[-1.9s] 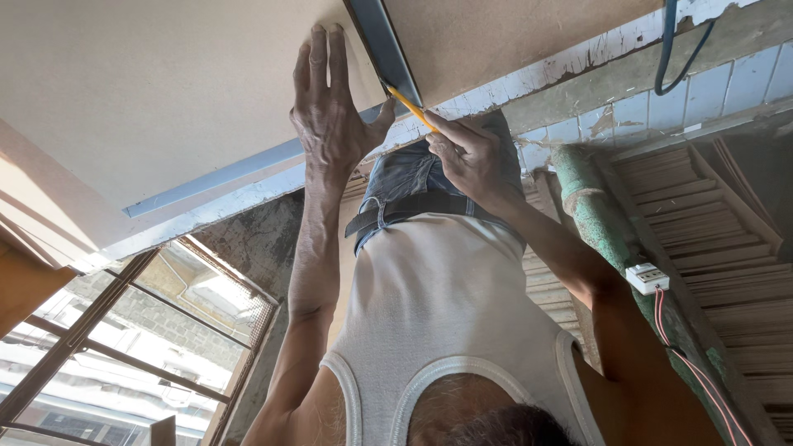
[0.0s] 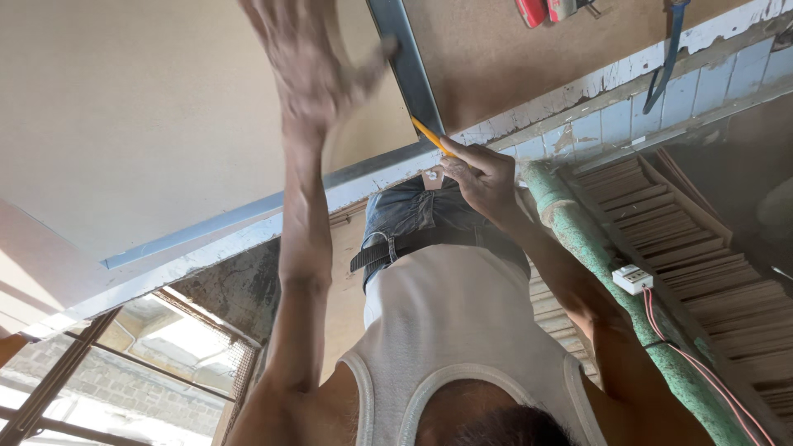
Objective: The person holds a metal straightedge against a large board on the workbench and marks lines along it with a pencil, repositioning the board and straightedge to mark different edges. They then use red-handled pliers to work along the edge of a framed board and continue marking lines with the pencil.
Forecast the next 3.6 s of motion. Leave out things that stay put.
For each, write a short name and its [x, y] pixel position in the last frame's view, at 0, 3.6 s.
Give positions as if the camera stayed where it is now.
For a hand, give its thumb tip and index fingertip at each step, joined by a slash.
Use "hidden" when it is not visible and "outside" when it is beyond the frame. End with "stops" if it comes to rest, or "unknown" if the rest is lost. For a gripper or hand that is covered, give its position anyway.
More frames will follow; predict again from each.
yellow pencil: [432, 138] [417, 48]
left hand: [409, 91]/outside outside
right hand: [444, 165]/[445, 138] [444, 75]/[434, 44]

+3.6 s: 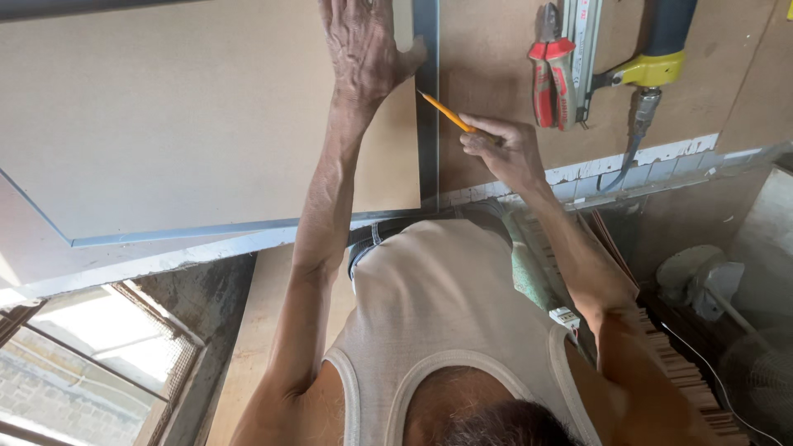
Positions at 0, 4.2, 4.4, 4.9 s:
yellow pencil: [451, 115] [357, 200] [379, 216] [351, 238]
tan board with metal frame: [217, 118] hidden [248, 244] [223, 269]
right hand: [468, 142]/[465, 116] [372, 219]/[368, 203] [387, 234]/[386, 223] [363, 252]/[365, 245]

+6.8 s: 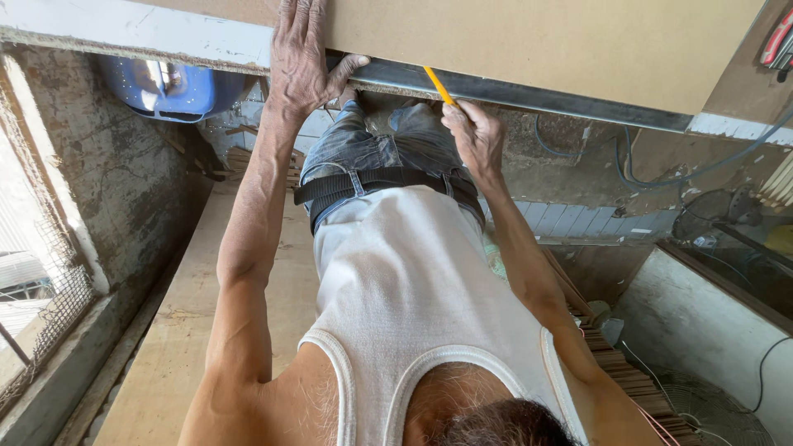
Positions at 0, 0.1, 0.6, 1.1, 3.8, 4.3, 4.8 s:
yellow pencil: [440, 88] [427, 84] [548, 142] [539, 126] [538, 97] [512, 141] [511, 132]
tan board with metal frame: [533, 42] [533, 42] outside outside [476, 56] [476, 56] [496, 88]
left hand: [364, 63]/outside [365, 61]/outside outside unknown
right hand: [448, 111]/[445, 104] [440, 106]/[438, 100] [510, 132]/[505, 138] [511, 114]/[500, 97] [547, 115]/[541, 107] [526, 152]/[521, 146] [524, 153]/[522, 144]

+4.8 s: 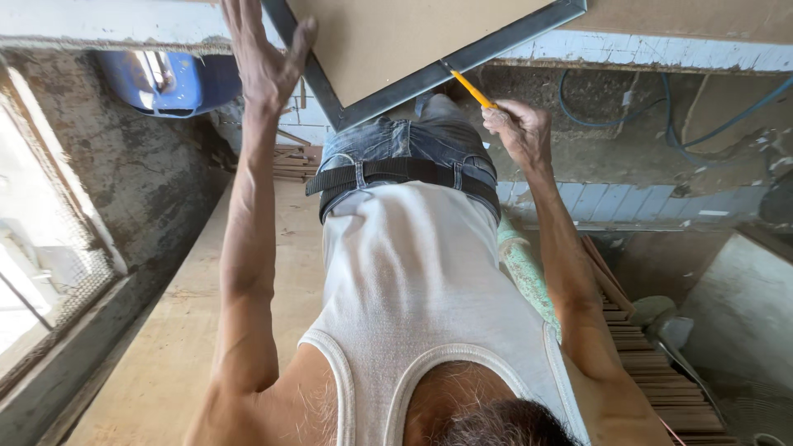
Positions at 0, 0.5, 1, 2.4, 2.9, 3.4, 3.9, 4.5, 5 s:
yellow pencil: [472, 90] [455, 75] [433, 77] [484, 110] [563, 65] outside [565, 51] [567, 18] [527, 35]
tan board with metal frame: [403, 31] [405, 26] [405, 26] outside outside outside stops
left hand: [327, 34]/outside [383, 80]/[306, 6] [360, 85]/[290, 18] unknown
right hand: [489, 114]/[487, 103] [472, 98]/[469, 89] [453, 101]/[446, 104] [442, 118]/[460, 101] unknown

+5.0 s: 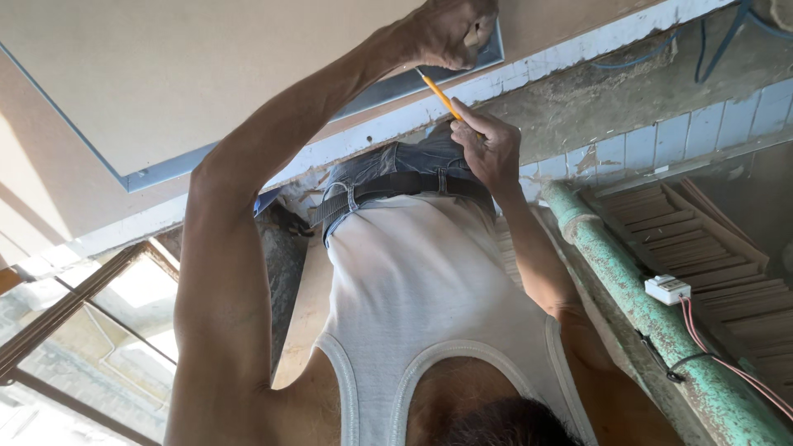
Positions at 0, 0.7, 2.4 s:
yellow pencil: [440, 95] [436, 97] [388, 77]
left hand: [469, 54]/[482, 43] [476, 55]/[488, 42] [224, 149]/[148, 131]
right hand: [460, 121]/[457, 97] [458, 130]/[451, 104] [406, 91]/[396, 70]

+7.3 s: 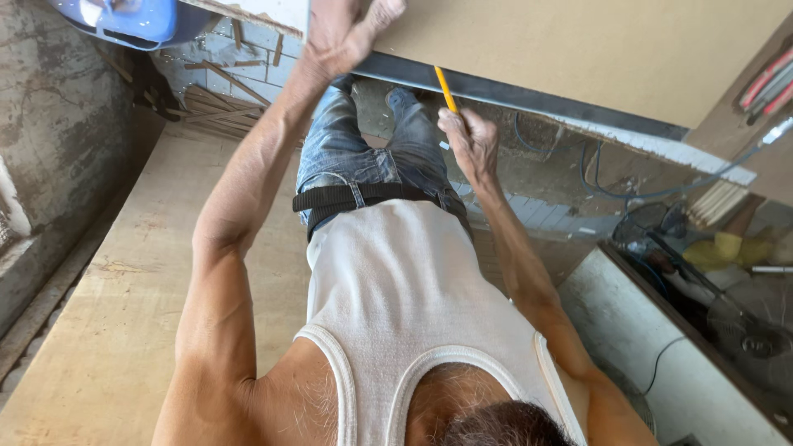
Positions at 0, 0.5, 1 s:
yellow pencil: [446, 90] [441, 96] [425, 93]
tan board with metal frame: [551, 43] [551, 43] [564, 25]
left hand: [409, 12]/outside outside outside
right hand: [449, 116]/[447, 118] [447, 114]/[437, 127] [429, 113]/[417, 128]

